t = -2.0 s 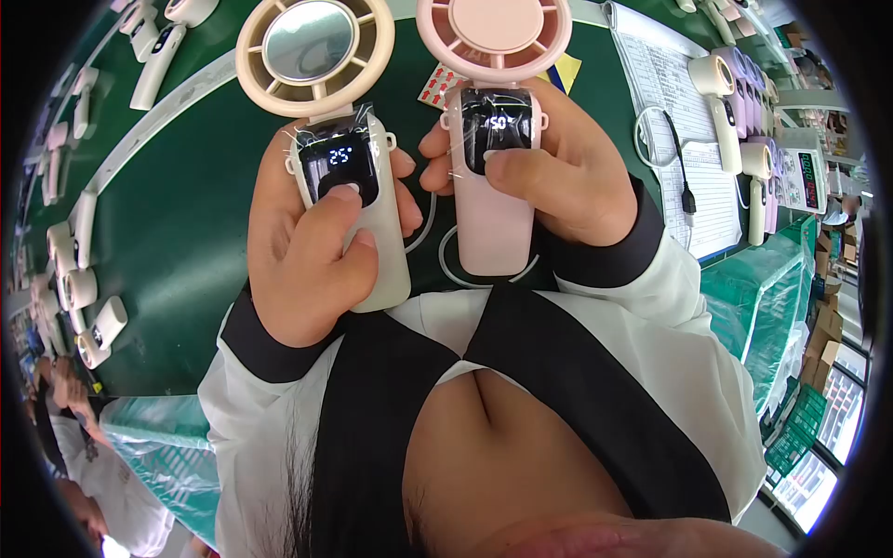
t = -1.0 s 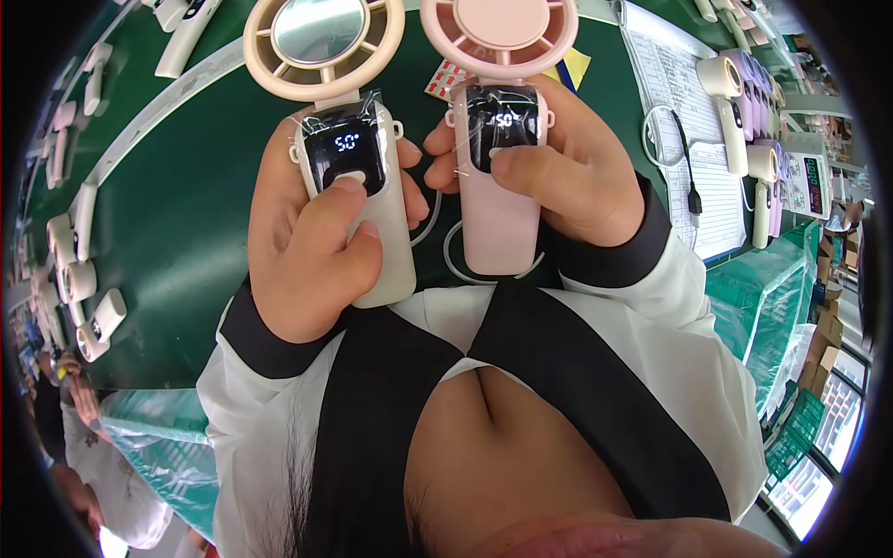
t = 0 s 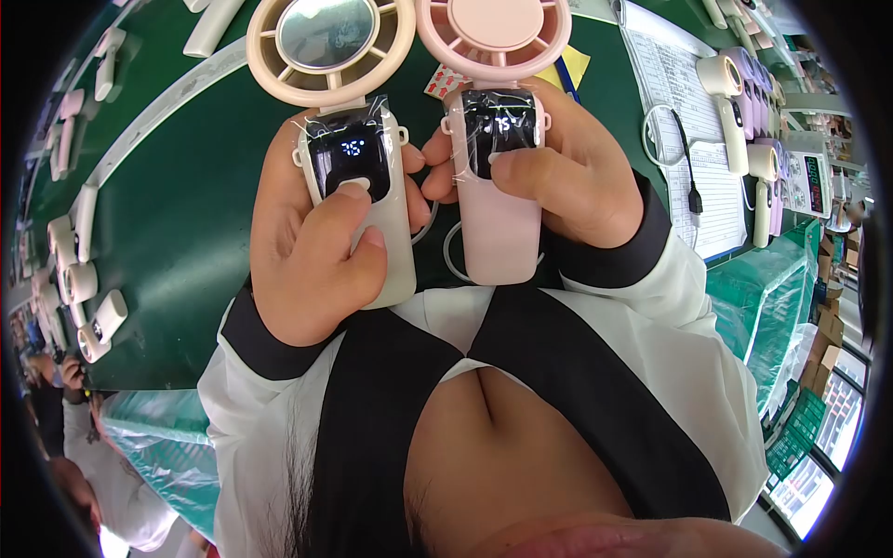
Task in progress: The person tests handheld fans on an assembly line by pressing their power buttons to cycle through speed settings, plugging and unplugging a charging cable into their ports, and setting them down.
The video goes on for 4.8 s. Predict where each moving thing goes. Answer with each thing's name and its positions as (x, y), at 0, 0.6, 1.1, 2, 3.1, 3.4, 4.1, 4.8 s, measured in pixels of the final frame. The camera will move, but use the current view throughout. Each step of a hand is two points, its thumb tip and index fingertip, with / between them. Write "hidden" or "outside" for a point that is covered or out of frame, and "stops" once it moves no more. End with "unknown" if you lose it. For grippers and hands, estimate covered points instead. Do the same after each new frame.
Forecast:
cream handheld fan: (352, 148) (353, 144) (348, 125) (264, 141) stops
pink handheld fan: (498, 127) (501, 125) (518, 120) (355, 89) stops
cream handheld fan: hidden hidden hidden hidden outside hidden (73, 275) (124, 236)
left hand: (353, 224)/(352, 108) (356, 217)/(361, 114) (363, 171)/(366, 108) (194, 113)/(188, 121) outside unknown
right hand: (497, 168)/(464, 123) (495, 167)/(461, 117) (511, 135)/(480, 114) outside outside outside outside (554, 95)/(512, 28)

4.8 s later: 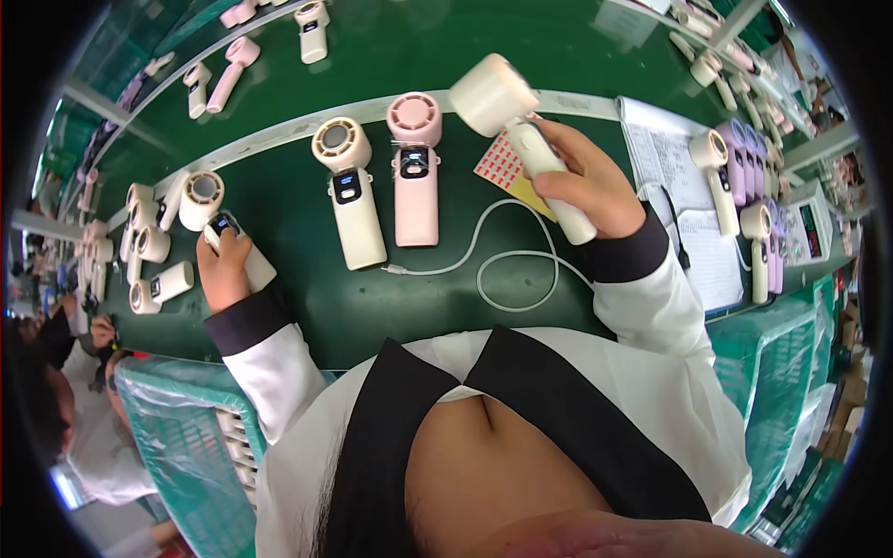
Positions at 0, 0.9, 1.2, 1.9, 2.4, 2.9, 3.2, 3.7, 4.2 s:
cream handheld fan: (349, 191) (349, 191) (349, 191) (349, 191) (349, 191) (349, 191) (349, 191) (349, 191) (368, 186)
cream handheld fan: (225, 230) (201, 258) stops
cream handheld fan: (527, 144) (579, 172) (588, 164) (569, 156) (557, 151) (549, 152) (544, 152) (526, 154) (446, 142)
left hand: (233, 234)/(226, 226) (289, 218)/(288, 205) (293, 219)/(291, 203) (300, 224)/(295, 204) (315, 227)/(320, 215) (325, 229)/(329, 216) (328, 231)/(322, 204) (338, 225)/(329, 193) (355, 217)/(352, 179)
right hand: (541, 179)/(523, 132) (536, 200)/(505, 156) (546, 197)/(516, 147) unknown

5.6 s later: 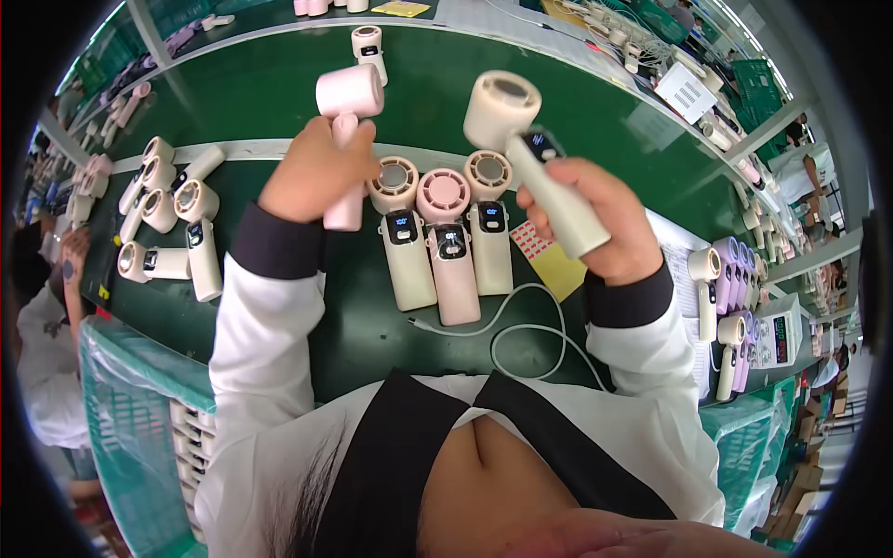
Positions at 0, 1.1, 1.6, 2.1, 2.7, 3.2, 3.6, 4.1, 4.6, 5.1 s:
pink handheld fan: (346, 144) (356, 194) (383, 221) (378, 223) (383, 225) (387, 228) (385, 230) (387, 227) (388, 226) (397, 233)
cream handheld fan: (537, 156) (565, 258) (575, 256) (579, 255) stops
left hand: (372, 141)/(372, 125) (355, 252)/(372, 159) (376, 277)/(404, 187) (381, 274)/(404, 191) (380, 276)/(403, 190) (381, 279)/(404, 191) (380, 281)/(403, 194) (396, 265)/(414, 202) (384, 280)/(407, 193) (402, 272)/(423, 208)
right hand: (558, 174)/(531, 175) (566, 280)/(548, 248) (573, 280)/(559, 246) unknown

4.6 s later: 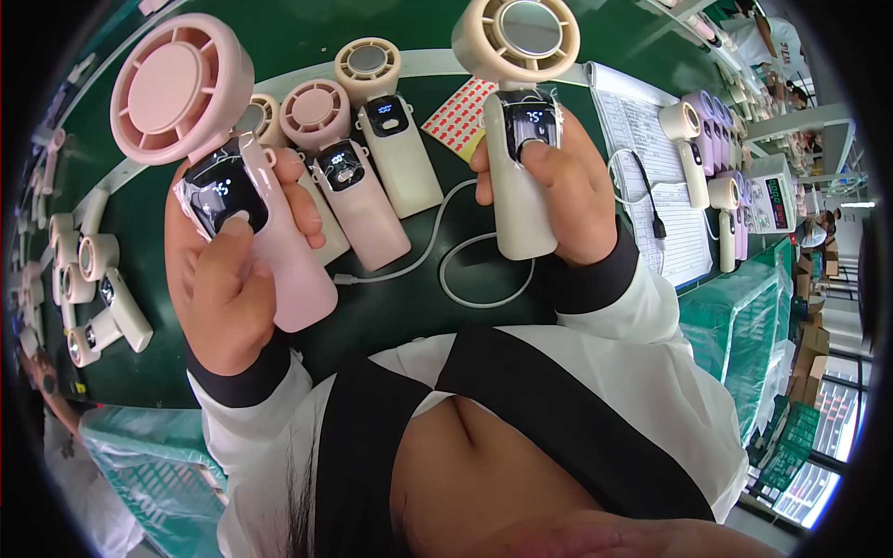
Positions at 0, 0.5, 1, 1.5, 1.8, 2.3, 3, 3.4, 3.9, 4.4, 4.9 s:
pink handheld fan: (342, 170) (342, 170) (342, 170) (342, 170) (342, 170) (345, 175) (361, 198) (365, 182) stops
pink handheld fan: (226, 184) (236, 189) (192, 211) (233, 220) (106, 299) (132, 512) (151, 553) (232, 295) (444, 256) (498, 244) (371, 235)
cream handheld fan: (525, 123) (524, 122) (490, 105) (422, 99) (448, 113) stops
white charging cable: (449, 248) (449, 248) (449, 248) (449, 248) (449, 248) (449, 248) (449, 248) (487, 214) (497, 296) (483, 301) (469, 307)
left hand: (253, 252)/(239, 131) (260, 236)/(268, 138) (208, 232)/(202, 184) (247, 228)/(244, 214) (157, 279)/(107, 272) (152, 534)/(48, 390) (134, 553)/(44, 410) (191, 326)/(234, 231) (409, 348)/(405, 274) (450, 329)/(466, 274) (393, 300)/(404, 234)
right hand: (527, 157)/(500, 114) (529, 157)/(502, 119) (501, 110)/(485, 111) (427, 92)/(445, 98) (459, 118)/(474, 106) (365, 216)/(390, 185) (369, 259)/(389, 234) (388, 301)/(382, 286) (535, 156)/(479, 140) (566, 128)/(513, 102) (449, 248)/(450, 256)

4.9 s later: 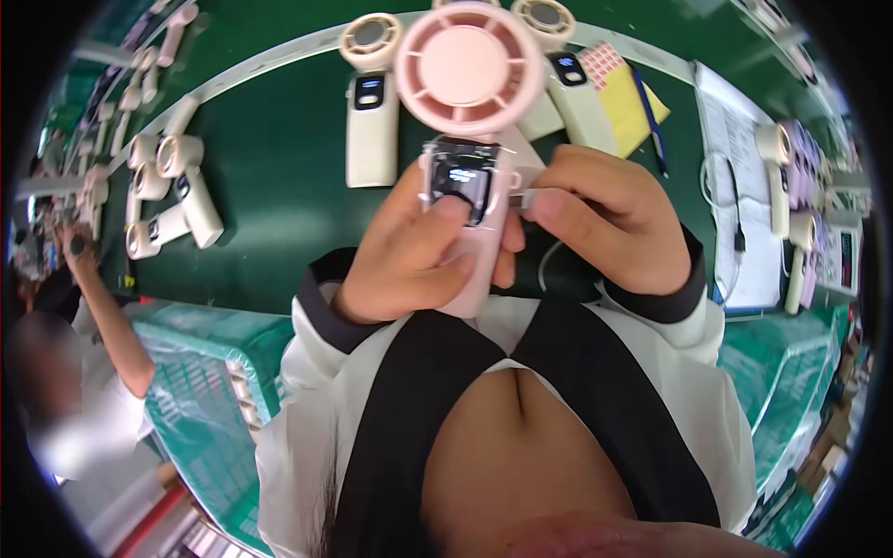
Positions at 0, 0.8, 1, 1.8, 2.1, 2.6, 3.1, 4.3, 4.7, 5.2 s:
pink handheld fan: (519, 151) (519, 151) (519, 151) (472, 117) (540, 32) (237, 83) (110, 477) (548, 192) (490, 161) (472, 147)
pink handheld fan: (463, 167) (439, 159) (458, 163) outside outside stops
white charging cable: (547, 258) (534, 271) (534, 273) (628, 186) (531, 240) (520, 258) (627, 183) (579, 280) (559, 281) (650, 212)
left hand: (473, 231)/(496, 171) (453, 210)/(460, 153) (454, 215)/(470, 162) outside (392, 27)/(385, 15) (313, 132)/(245, 71) unknown
right hand: (539, 193)/(538, 202) (501, 189)/(501, 199) (503, 206)/(506, 218) (490, 208)/(516, 157) (507, 174)/(538, 101) (515, 188)/(518, 130) (508, 184)/(495, 156) (616, 130)/(582, 129) (550, 177)/(547, 187) (537, 169)/(536, 178)

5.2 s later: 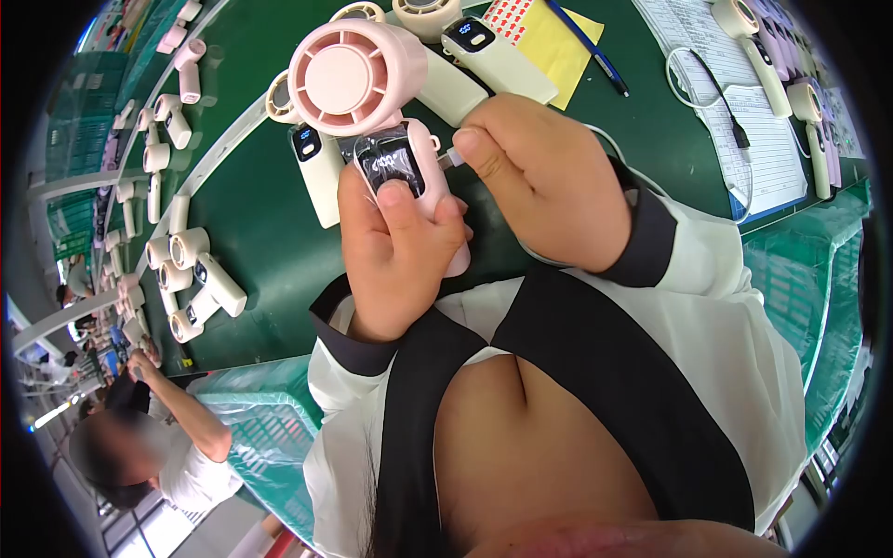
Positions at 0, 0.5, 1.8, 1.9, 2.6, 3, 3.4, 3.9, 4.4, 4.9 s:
cream handheld fan: (308, 148) (308, 148) hidden hidden (324, 137) (156, 386) (169, 470) (463, 204) (457, 181) (374, 212)
pink handheld fan: (388, 156) (405, 152) outside outside outside outside outside outside outside hidden
white charging cable: (603, 139) (602, 138) (625, 121) (620, 121) (599, 129) (613, 132) (546, 246) (539, 223) (532, 219) (511, 254)
left hand: (421, 187)/(409, 152) (437, 183)/(420, 151) outside outside (340, 166)/(323, 150) (179, 349)/(133, 299) (218, 489)/(163, 418) (450, 245)/(462, 184) (458, 238)/(432, 188) (402, 260)/(405, 188)
right hand: (469, 144)/(478, 150) (477, 139)/(480, 140) (495, 150)/(495, 142) (491, 155)/(493, 146) (473, 156)/(477, 148) (472, 178)/(478, 167) (489, 203)/(492, 198) (522, 105)/(508, 114) (522, 85)/(517, 97) (460, 215)/(475, 222)

